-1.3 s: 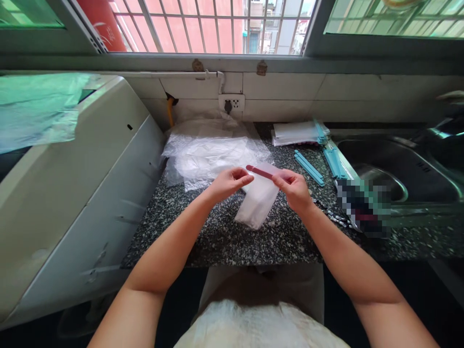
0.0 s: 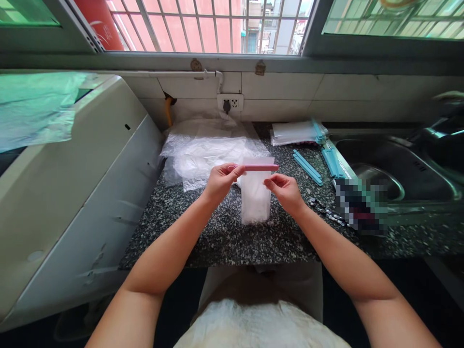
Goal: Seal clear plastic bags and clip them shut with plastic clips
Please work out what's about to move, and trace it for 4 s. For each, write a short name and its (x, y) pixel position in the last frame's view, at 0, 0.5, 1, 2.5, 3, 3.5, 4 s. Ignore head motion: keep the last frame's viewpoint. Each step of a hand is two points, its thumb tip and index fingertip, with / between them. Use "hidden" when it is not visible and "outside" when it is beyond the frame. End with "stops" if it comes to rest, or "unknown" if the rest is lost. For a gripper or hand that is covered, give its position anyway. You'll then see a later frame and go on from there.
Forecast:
clear plastic bag: (256, 190) (256, 188) (253, 183) (244, 171) (241, 166) stops
red plastic sealing clip: (257, 168) (256, 166) (252, 161) (235, 149) (231, 146) stops
left hand: (247, 166)/(243, 176) (245, 165)/(243, 174) (240, 160)/(239, 169) (225, 148)/(223, 158) (221, 145)/(219, 156) stops
right hand: (263, 180)/(265, 185) (261, 182)/(264, 187) (259, 184)/(262, 189) (256, 188)/(260, 193) stops

